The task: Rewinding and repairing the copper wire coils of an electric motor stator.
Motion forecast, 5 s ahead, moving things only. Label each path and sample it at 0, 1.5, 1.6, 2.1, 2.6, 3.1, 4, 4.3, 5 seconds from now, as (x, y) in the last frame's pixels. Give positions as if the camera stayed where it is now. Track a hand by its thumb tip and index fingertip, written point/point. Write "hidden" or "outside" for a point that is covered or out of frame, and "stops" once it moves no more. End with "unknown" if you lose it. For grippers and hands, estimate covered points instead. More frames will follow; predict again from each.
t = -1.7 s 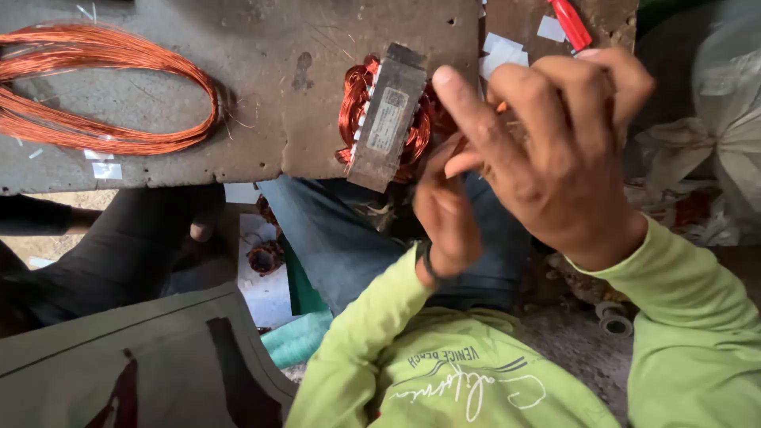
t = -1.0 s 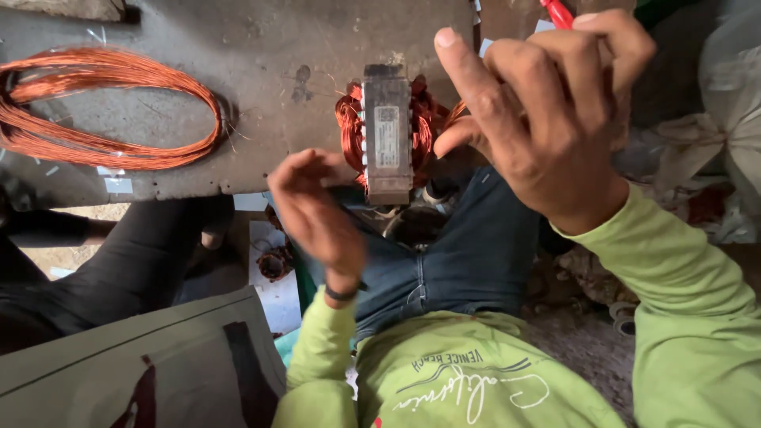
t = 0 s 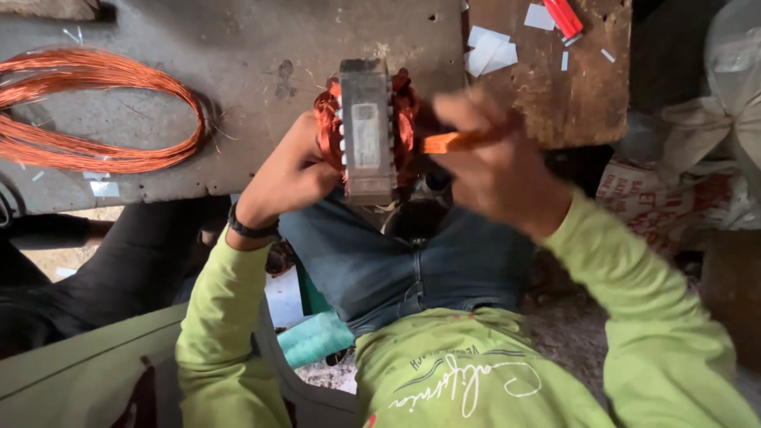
left hand: (335, 170)/(340, 164) (343, 142)/(338, 130) (343, 137)/(337, 127) (335, 136)/(337, 115) (344, 146)/(342, 129) (330, 145)/(334, 132) (341, 148)/(339, 133) (344, 137)/(352, 122) (337, 147)/(349, 127)
right hand: (444, 159)/(437, 147) (446, 126)/(467, 134) (449, 128)/(464, 134) (449, 121)/(460, 128) (430, 132)/(424, 119) (428, 148)/(419, 124) (426, 149)/(428, 128) (430, 146)/(435, 133) (471, 147)/(465, 123)

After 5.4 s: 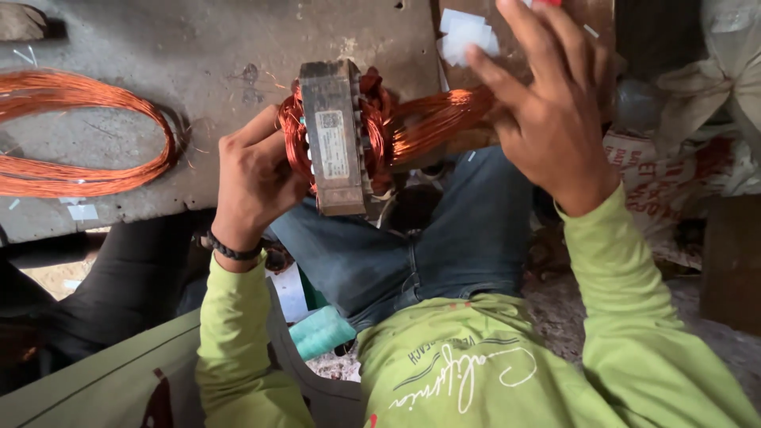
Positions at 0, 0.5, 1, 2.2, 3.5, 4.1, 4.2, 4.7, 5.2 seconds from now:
white insulation paper piece: (466, 48) (488, 122) hidden hidden hidden hidden hidden hidden hidden
right hand: (495, 94)/(471, 55) (492, 153)/(488, 131) (500, 141)/(485, 126) (415, 146)/(401, 136) (402, 139)/(419, 130) (398, 136)/(415, 130) (399, 138)/(418, 132) (390, 136)/(406, 127) (395, 135)/(425, 128)

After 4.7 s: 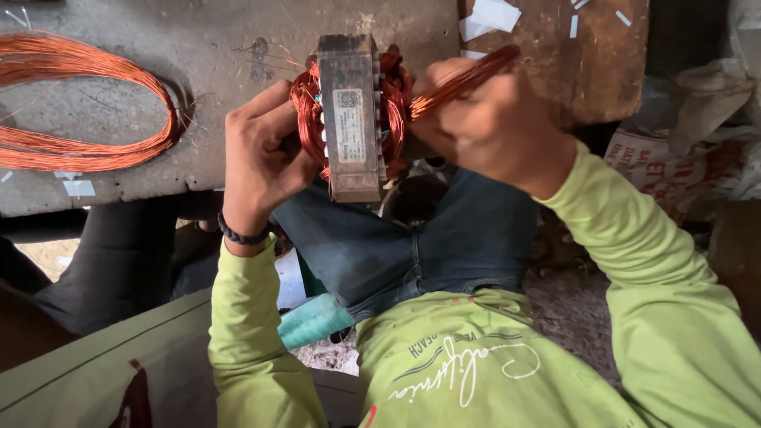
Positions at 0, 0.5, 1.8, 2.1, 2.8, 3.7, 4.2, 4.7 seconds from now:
left hand: (317, 137)/(317, 124) (313, 137)/(312, 121) (306, 121)/(326, 113) (314, 128)/(335, 127) (314, 115)/(323, 98) (309, 119)/(330, 98) (335, 110)/(339, 80) (344, 117)/(355, 78)
right hand: (411, 122)/(428, 114) (415, 121)/(447, 115) (385, 133)/(387, 119) (441, 79)/outside (412, 144)/(422, 137) (403, 137)/(419, 134) (407, 136)/(406, 116) (410, 135)/(415, 120)

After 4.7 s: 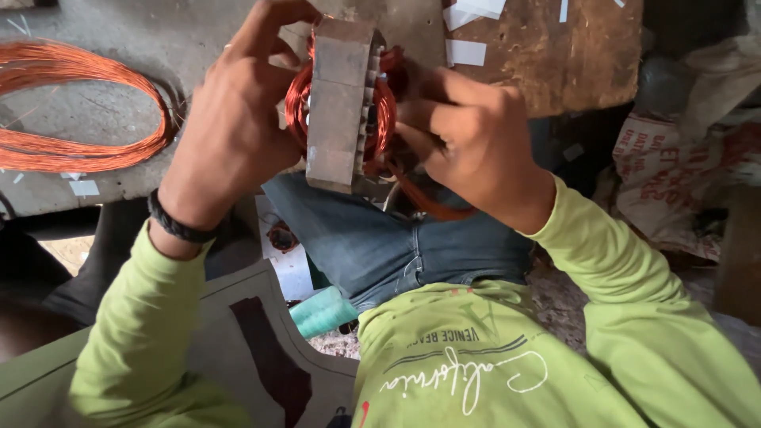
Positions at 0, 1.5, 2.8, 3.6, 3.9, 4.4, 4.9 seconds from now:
left hand: (328, 112)/(337, 71) (311, 114)/(319, 88) (310, 102)/(309, 87) (311, 97)/(292, 66) (315, 102)/(301, 73) stops
right hand: (397, 128)/(401, 111) (421, 145)/(446, 130) (408, 127)/(443, 108) (360, 177)/(363, 142) (510, 14)/outside (458, 16)/(469, 65) (437, 97)/(439, 77)

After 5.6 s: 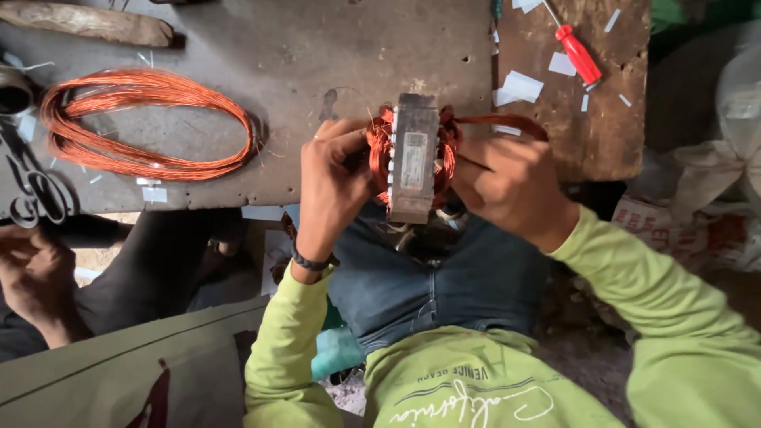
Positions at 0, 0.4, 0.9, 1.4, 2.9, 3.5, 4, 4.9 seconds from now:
motor stator with copper windings: (414, 158) (412, 159) (406, 161) (402, 162) (406, 163) (404, 164) (401, 168) (408, 163)
left hand: (380, 159)/(382, 137) (384, 155)/(383, 141) (386, 159)/(384, 141) (382, 158)/(385, 140) (378, 155)/(379, 151) (384, 166)/(390, 147) (398, 167)/(402, 146) (401, 160)/(407, 143)
right hand: (459, 176)/(462, 172) (459, 185)/(460, 179) (553, 148)/(534, 112) (485, 180)/(469, 177) (458, 169)/(462, 160) (463, 162)/(460, 152) (459, 167)/(462, 159) (456, 170)/(460, 157)

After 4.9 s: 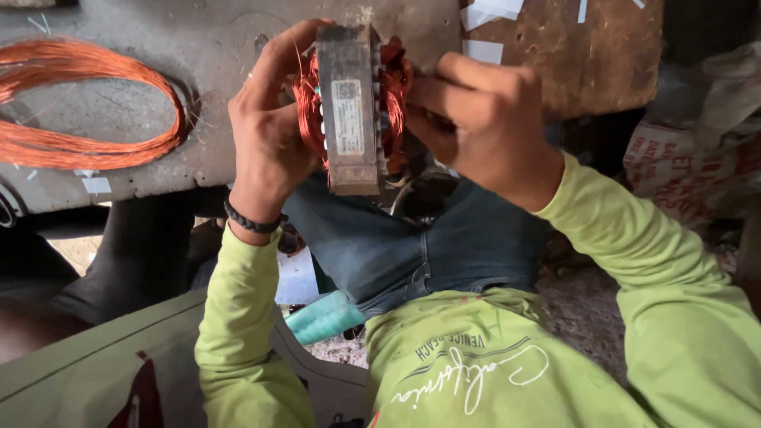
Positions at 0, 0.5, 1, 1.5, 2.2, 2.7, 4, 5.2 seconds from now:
left hand: (345, 108)/(346, 86) (335, 106)/(331, 92) (321, 112)/(317, 104) (330, 114)/(327, 97) (331, 121)/(327, 100) (321, 115)/(322, 108) (323, 133)/(321, 108) (392, 176)/(352, 114)
right hand: (407, 112)/(409, 96) (407, 113)/(402, 101) (408, 121)/(406, 108) (415, 115)/(410, 102) (400, 125)/(404, 108) (410, 115)/(402, 106) (400, 126)/(404, 110) (486, 127)/(491, 63)

